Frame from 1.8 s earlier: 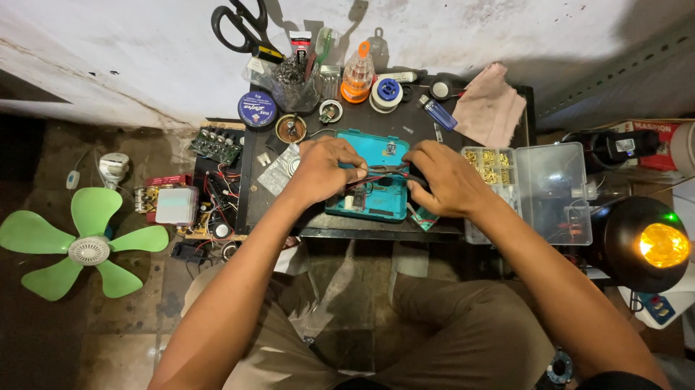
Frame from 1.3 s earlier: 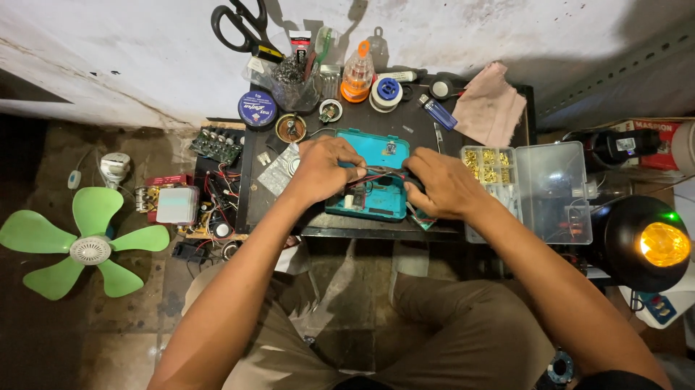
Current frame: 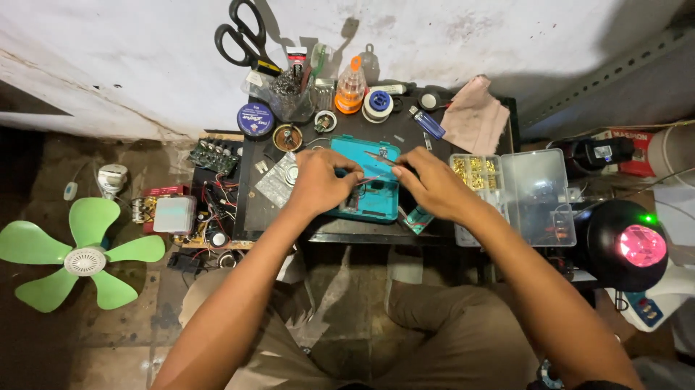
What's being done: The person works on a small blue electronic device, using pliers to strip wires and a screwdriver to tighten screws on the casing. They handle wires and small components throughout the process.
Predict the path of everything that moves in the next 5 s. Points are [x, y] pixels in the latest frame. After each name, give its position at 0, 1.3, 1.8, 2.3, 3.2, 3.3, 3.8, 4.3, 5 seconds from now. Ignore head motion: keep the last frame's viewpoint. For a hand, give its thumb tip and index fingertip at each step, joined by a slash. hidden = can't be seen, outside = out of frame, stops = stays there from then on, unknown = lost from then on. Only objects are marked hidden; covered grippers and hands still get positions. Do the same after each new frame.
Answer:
black-handled pliers: [393, 164] [392, 175] [387, 177] [380, 173] [385, 174] [384, 173] [383, 178] [375, 172] [398, 141]
right hand: [398, 171]/[396, 165] [389, 183]/[390, 171] [389, 179]/[398, 185] [385, 177]/[395, 181] [387, 181]/[388, 168] [387, 180]/[388, 168] [386, 184]/[394, 186] [381, 166]/[399, 174] [396, 147]/[418, 157]

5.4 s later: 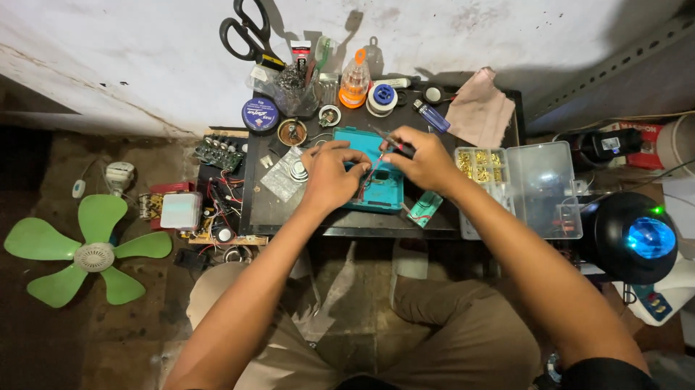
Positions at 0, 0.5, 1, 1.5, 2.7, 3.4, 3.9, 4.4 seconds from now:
black-handled pliers: [395, 144] [389, 141] [400, 133] [482, 103] [482, 122] stops
thin red and black wires: [374, 168] [374, 169] [375, 161] [378, 161] [354, 181] [337, 172] [342, 170] [332, 170]
left hand: [366, 165]/[368, 162] [366, 167]/[368, 166] [365, 166]/[370, 154] [369, 171]/[372, 163] [341, 185]/[350, 170] [328, 178]/[334, 161] [324, 166]/[327, 151] [310, 157]/[314, 147]
right hand: [381, 158]/[384, 145] [373, 162]/[374, 148] [394, 146]/[399, 147] [482, 111]/[487, 102] [377, 184]/[363, 184] [349, 184]/[350, 181] [361, 182]/[364, 177] [348, 192]/[349, 185]

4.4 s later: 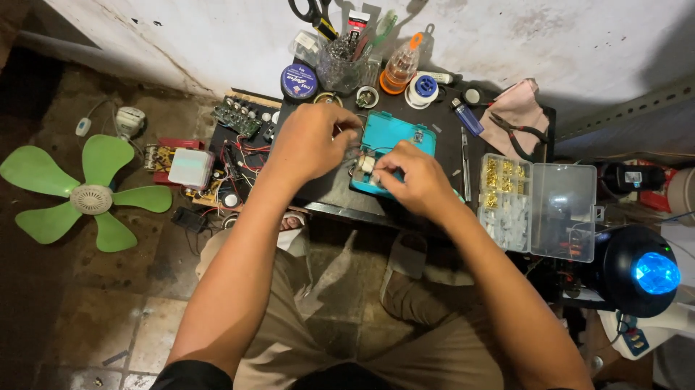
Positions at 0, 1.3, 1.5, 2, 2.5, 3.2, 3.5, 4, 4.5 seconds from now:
thin red and black wires: [370, 149] [372, 151] [372, 151] [386, 154] [386, 154] [398, 161] [393, 164] [402, 158] [410, 159]
left hand: [352, 132]/[357, 122] [361, 123]/[368, 114] [364, 124]/[370, 115] [377, 121]/[381, 112] [388, 129]/[390, 124] [402, 146]/[402, 147] [396, 148]/[395, 150] [412, 141]/[412, 139] [421, 144]/[419, 141]
right hand: [377, 175]/[379, 169] [379, 177]/[384, 186] [378, 175]/[383, 188] [431, 156]/[422, 156] [462, 146]/[460, 139] [497, 131]/[494, 125] [513, 131]/[512, 123] [513, 169]/[510, 166] [506, 165]/[502, 166]

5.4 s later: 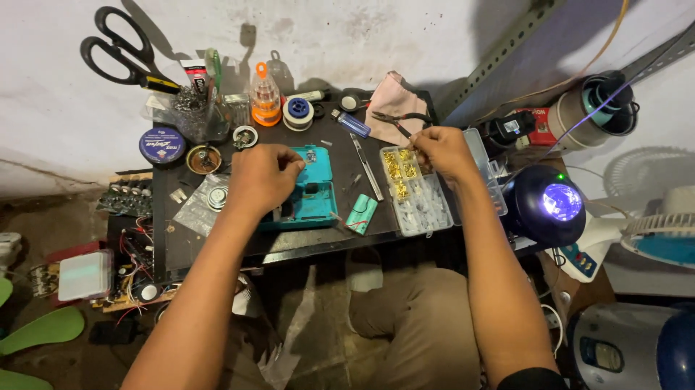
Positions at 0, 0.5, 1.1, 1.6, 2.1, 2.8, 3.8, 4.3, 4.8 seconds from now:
thin red and black wires: [298, 182] [285, 186] [285, 194] [288, 196] [288, 196] [290, 192] [293, 189] [278, 184] [279, 183]
small clear connector sleeve: [410, 142] [402, 130] [306, 161] [306, 164] [301, 170] [305, 163] hidden hidden hidden
left hand: [297, 163]/[300, 161] [278, 162]/[283, 160] [280, 182]/[282, 180] [286, 180]/[289, 179] [282, 180]/[288, 179] [284, 179]/[285, 174] [282, 214]/[288, 198] [243, 190]/[255, 182] [260, 188]/[262, 184]
right hand: [412, 138]/[411, 141] [402, 127]/[401, 120] [314, 168]/[311, 161] [307, 165]/[306, 160] [303, 171]/[302, 164] [310, 163]/[307, 161] [296, 170]/[290, 168] [299, 178]/[293, 178] [299, 176]/[291, 176]

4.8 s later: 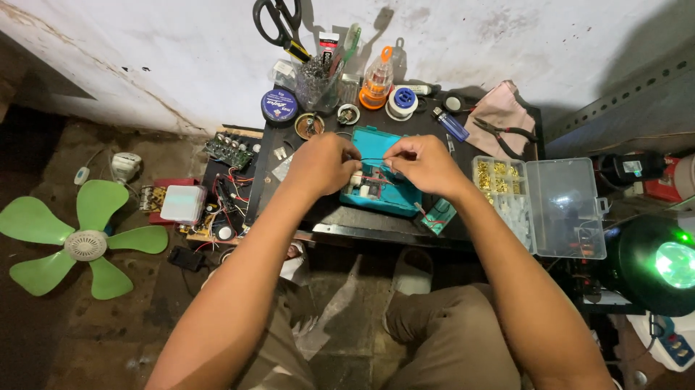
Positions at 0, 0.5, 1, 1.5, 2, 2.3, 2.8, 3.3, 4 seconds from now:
thin red and black wires: [372, 164] [385, 164] [389, 169] [393, 174] [377, 167] [378, 170] [375, 171] [378, 169] [375, 156]
left hand: [355, 163]/[357, 161] [383, 161]/[383, 160] [421, 177]/[397, 198] [394, 145]/[390, 160] [373, 154]/[372, 156] [372, 157]/[365, 165] [364, 158]/[360, 169] [370, 161]/[373, 163] [379, 141]/[381, 138]
right hand: [392, 162]/[384, 160] [393, 159]/[383, 156] [398, 161]/[395, 159] [392, 166]/[388, 168] [389, 163]/[384, 161] [389, 161]/[385, 156] [380, 155]/[377, 144] [381, 146]/[380, 135] [378, 136]/[392, 137]

